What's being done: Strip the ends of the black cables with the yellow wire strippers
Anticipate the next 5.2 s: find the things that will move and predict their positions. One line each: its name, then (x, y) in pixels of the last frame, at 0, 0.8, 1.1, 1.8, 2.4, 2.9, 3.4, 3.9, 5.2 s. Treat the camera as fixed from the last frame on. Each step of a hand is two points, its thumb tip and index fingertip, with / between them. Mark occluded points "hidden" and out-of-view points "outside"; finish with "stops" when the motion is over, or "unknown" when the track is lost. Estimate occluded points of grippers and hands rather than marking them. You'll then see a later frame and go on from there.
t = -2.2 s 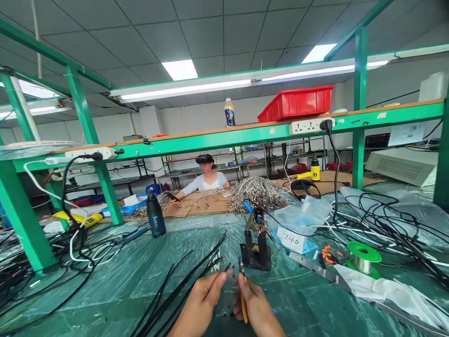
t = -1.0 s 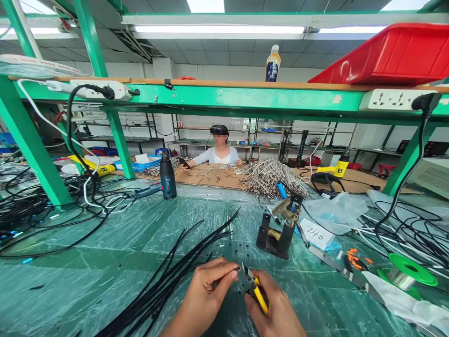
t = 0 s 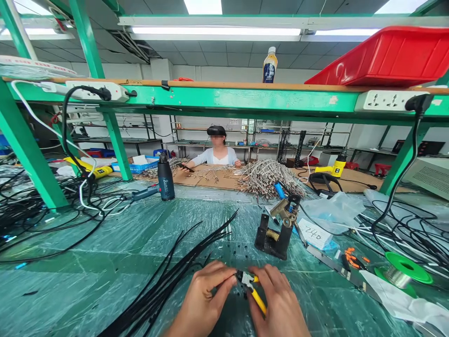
left hand: (238, 277)/(242, 290) (238, 278)/(240, 293) (237, 280)/(241, 293) (236, 280)/(240, 289) (235, 282)/(242, 290) (235, 284)/(242, 289) (235, 284)/(242, 281) (237, 285)/(239, 298) (237, 284)/(234, 320)
right hand: (257, 297)/(248, 274) (257, 296)/(249, 268) (258, 296)/(248, 269) (256, 298)/(247, 270) (255, 297)/(246, 274) (254, 295)/(246, 272) (258, 296)/(249, 283) (255, 297)/(247, 271) (260, 299)/(246, 274)

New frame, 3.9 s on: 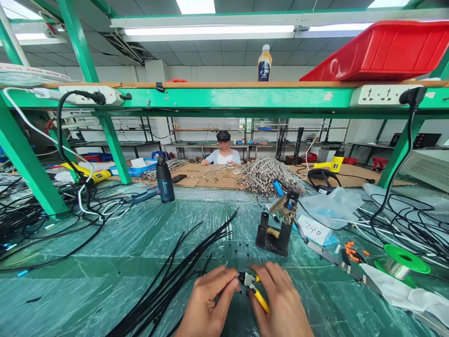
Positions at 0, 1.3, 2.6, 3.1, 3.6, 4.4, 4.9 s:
left hand: (238, 284)/(241, 296) (238, 283)/(237, 317) (238, 281)/(234, 309) (236, 274)/(238, 298) (237, 273)/(237, 302) (238, 274)/(239, 296) (239, 273)/(245, 284)
right hand: (257, 294)/(248, 269) (262, 296)/(248, 272) (252, 298)/(246, 289) (252, 289)/(251, 267) (259, 291)/(250, 259) (255, 292)/(245, 275) (256, 291)/(251, 263)

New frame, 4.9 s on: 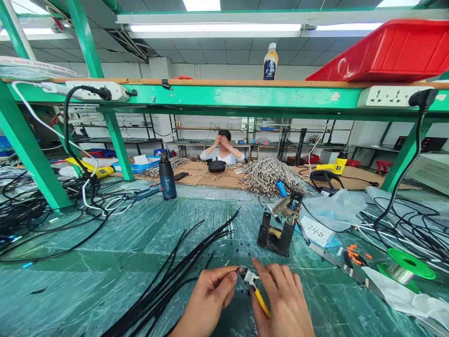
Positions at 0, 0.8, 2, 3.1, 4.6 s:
right hand: (258, 291)/(253, 262) (255, 296)/(248, 275) (255, 298)/(248, 281) (258, 290)/(253, 266) (251, 295)/(246, 286)

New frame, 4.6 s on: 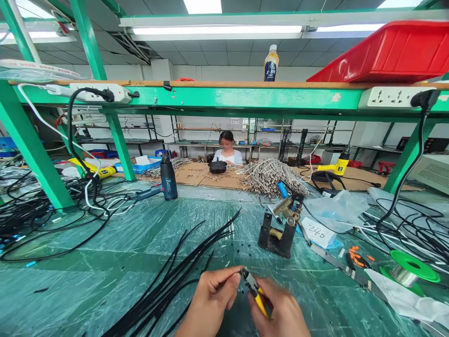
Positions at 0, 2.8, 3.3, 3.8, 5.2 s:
yellow wire strippers: (257, 291) hidden hidden (278, 277) (280, 297)
black cable: (231, 276) hidden hidden hidden (255, 313)

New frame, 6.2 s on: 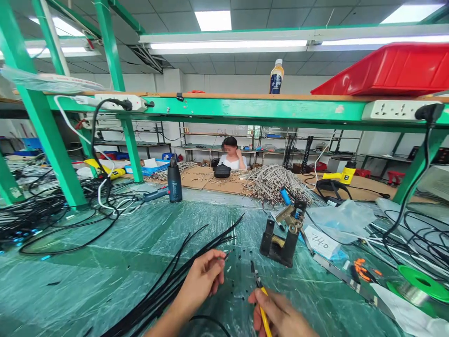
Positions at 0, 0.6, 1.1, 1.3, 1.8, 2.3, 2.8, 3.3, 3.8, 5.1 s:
yellow wire strippers: (269, 293) (261, 292) (258, 292) (257, 293) (267, 285) (266, 291) (290, 285) (259, 301) (257, 304) (276, 284)
black cable: (222, 260) (233, 270) (234, 274) (233, 274) (236, 274) (242, 292) (229, 272) (233, 281) (231, 284) hidden
left hand: (225, 260)/(228, 262) (238, 266)/(243, 279) (240, 271)/(245, 287) (240, 271)/(244, 289) (242, 271)/(244, 284) (251, 295)/(252, 310) (242, 276)/(245, 282) (244, 280)/(247, 287) (244, 283)/(247, 292) outside

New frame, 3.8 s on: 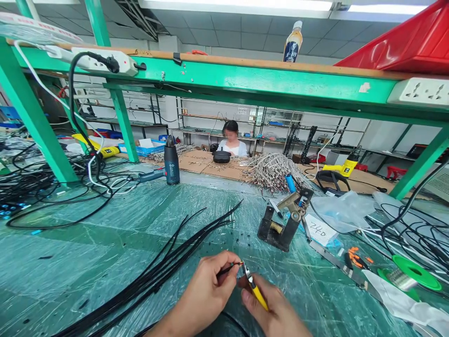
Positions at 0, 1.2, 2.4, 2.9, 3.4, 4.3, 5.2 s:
yellow wire strippers: (254, 286) (273, 269) (270, 280) (267, 275) (264, 279) (269, 277) (274, 265)
black cable: hidden hidden hidden hidden (180, 277) (257, 261) (245, 273)
left hand: (242, 268)/(244, 276) outside unknown
right hand: (242, 292)/(240, 295) (265, 262)/(257, 270) (269, 262)/(251, 270) (264, 272)/(249, 271) (266, 266)/(249, 270) (260, 267)/(257, 287) (266, 262)/(259, 274)

